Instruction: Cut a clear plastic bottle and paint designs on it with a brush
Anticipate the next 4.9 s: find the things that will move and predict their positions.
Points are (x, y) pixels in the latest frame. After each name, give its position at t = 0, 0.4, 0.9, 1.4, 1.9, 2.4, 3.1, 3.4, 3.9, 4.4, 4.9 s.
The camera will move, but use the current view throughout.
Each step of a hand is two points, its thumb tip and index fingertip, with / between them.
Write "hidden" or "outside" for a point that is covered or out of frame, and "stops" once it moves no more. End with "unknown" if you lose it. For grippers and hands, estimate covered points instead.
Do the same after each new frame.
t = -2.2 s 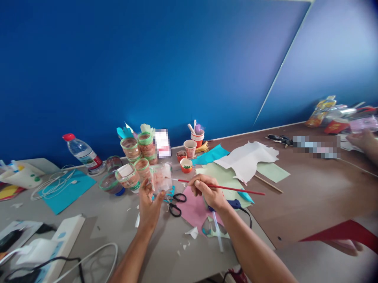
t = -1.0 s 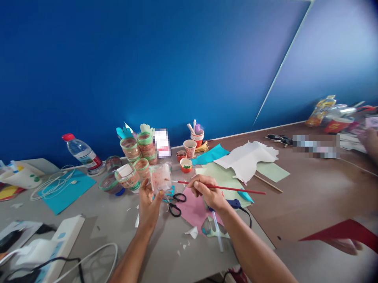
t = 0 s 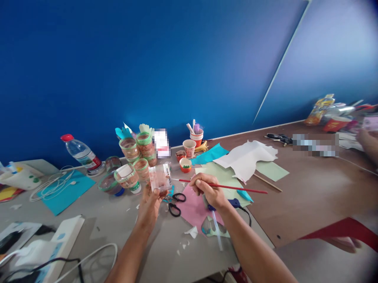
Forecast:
long red paintbrush: (220, 186) (219, 182) (219, 181) (213, 176) (210, 177) (210, 176) (215, 175) (214, 176) (224, 159) (216, 132) (206, 128)
left hand: (157, 188)/(156, 180) (157, 189)/(159, 187) (155, 188)/(161, 192) (147, 185)/(155, 193) (149, 186)/(155, 191) (151, 186)/(154, 186) (150, 186)/(153, 182) (151, 187)/(152, 182) (152, 188)/(155, 181) stops
right hand: (197, 180)/(192, 187) (198, 178)/(193, 186) (200, 176)/(193, 183) (204, 173)/(200, 179) (195, 177)/(193, 185) (194, 177)/(193, 184) (200, 166)/(198, 165) (198, 168)/(197, 165) (205, 156)/(205, 156) (200, 136)/(199, 138) (197, 135)/(195, 138)

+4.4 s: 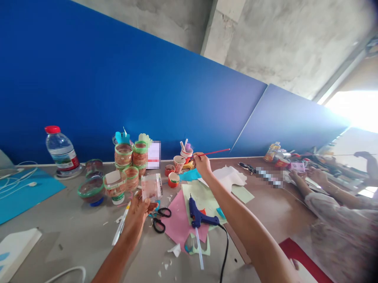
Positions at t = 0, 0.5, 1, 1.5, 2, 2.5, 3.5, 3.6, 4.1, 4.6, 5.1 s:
long red paintbrush: (208, 154) (199, 149) (194, 149) (191, 149) (191, 149) (191, 148) (182, 150) (181, 151) (200, 149) (195, 174) (201, 176)
left hand: (149, 198)/(147, 191) (148, 197)/(146, 191) (150, 198)/(148, 191) (152, 199)/(149, 191) (155, 200)/(149, 191) (154, 200)/(149, 191) (152, 198)/(147, 192) (152, 198)/(148, 192) (151, 198)/(148, 192) (146, 197)/(148, 202) (145, 198)/(149, 205)
right hand: (194, 154)/(192, 157) (190, 153)/(188, 156) (188, 152)/(186, 154) (186, 153)/(185, 154) (185, 153)/(183, 154) (186, 152)/(185, 153) (176, 159)/(174, 161) (175, 161)/(173, 162) (187, 151)/(187, 155) (191, 171)/(192, 176) (192, 175)/(190, 177)

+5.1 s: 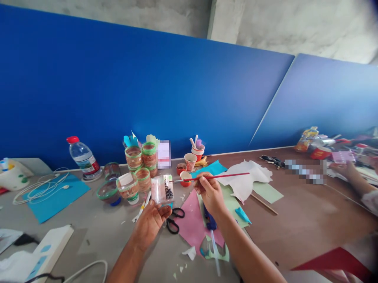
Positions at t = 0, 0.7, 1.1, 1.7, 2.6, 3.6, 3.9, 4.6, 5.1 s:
long red paintbrush: (211, 177) (216, 183) (213, 183) (214, 183) (212, 183) (209, 183) stops
left hand: (154, 200)/(159, 207) (153, 201)/(160, 207) (151, 201)/(160, 204) (151, 200)/(161, 200) (151, 202)/(164, 200) (151, 202)/(164, 202) (152, 201)/(164, 201) stops
right hand: (201, 176)/(199, 178) (201, 184)/(197, 187) (201, 184)/(197, 187) (202, 184)/(197, 186) (202, 184)/(197, 185) (201, 184)/(196, 186) stops

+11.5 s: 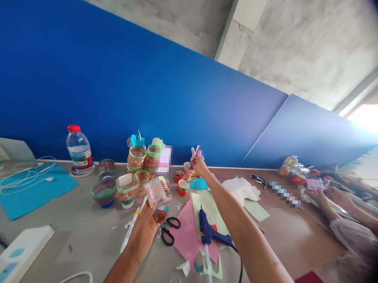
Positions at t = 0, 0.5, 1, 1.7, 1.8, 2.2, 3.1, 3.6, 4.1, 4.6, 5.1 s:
long red paintbrush: (196, 156) (205, 155) (200, 159) (217, 157) (217, 159) (214, 162) (209, 176) (230, 185) (220, 194) (215, 194) (208, 189)
left hand: (156, 203)/(157, 198) (155, 202)/(157, 199) (155, 202)/(157, 201) (156, 203)/(154, 207) (155, 202)/(155, 205) (155, 202)/(155, 202) (156, 203)/(157, 200) (157, 203)/(156, 202) (157, 202)/(160, 200) (160, 203)/(163, 200) (160, 203)/(163, 197)
right hand: (193, 159)/(192, 162) (201, 156)/(198, 160) (197, 159)/(196, 162) (209, 157)/(207, 159) (209, 157)/(207, 160) (207, 162)/(204, 163) (207, 173)/(205, 171) (218, 178)/(218, 179) (211, 188)/(209, 189) (204, 189)/(200, 189) (200, 187)/(195, 188)

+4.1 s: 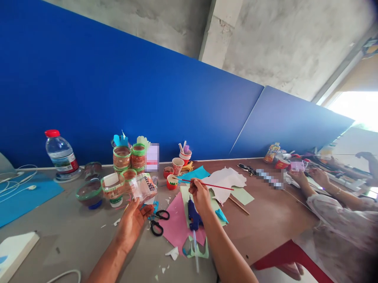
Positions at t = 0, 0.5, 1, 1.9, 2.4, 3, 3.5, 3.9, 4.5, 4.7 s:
long red paintbrush: (203, 184) (199, 184) (193, 181) (199, 175) (193, 181) (192, 189) (195, 188) (195, 188) (197, 187) (200, 195)
left hand: (142, 197)/(145, 196) (144, 198)/(148, 195) (144, 198)/(149, 193) (144, 198)/(147, 195) (139, 198)/(143, 202) (141, 197)/(152, 197) (140, 197)/(151, 195) (137, 196)/(151, 194) (135, 197)/(150, 196) (143, 201)/(157, 201)
right hand: (195, 179)/(193, 181) (188, 181)/(185, 182) (185, 180)/(181, 181) (189, 174)/(186, 178) (189, 179)/(186, 182) (184, 188)/(182, 191) (184, 188)/(182, 190) (185, 187)/(182, 190) (189, 184)/(185, 184) (188, 184)/(183, 179)

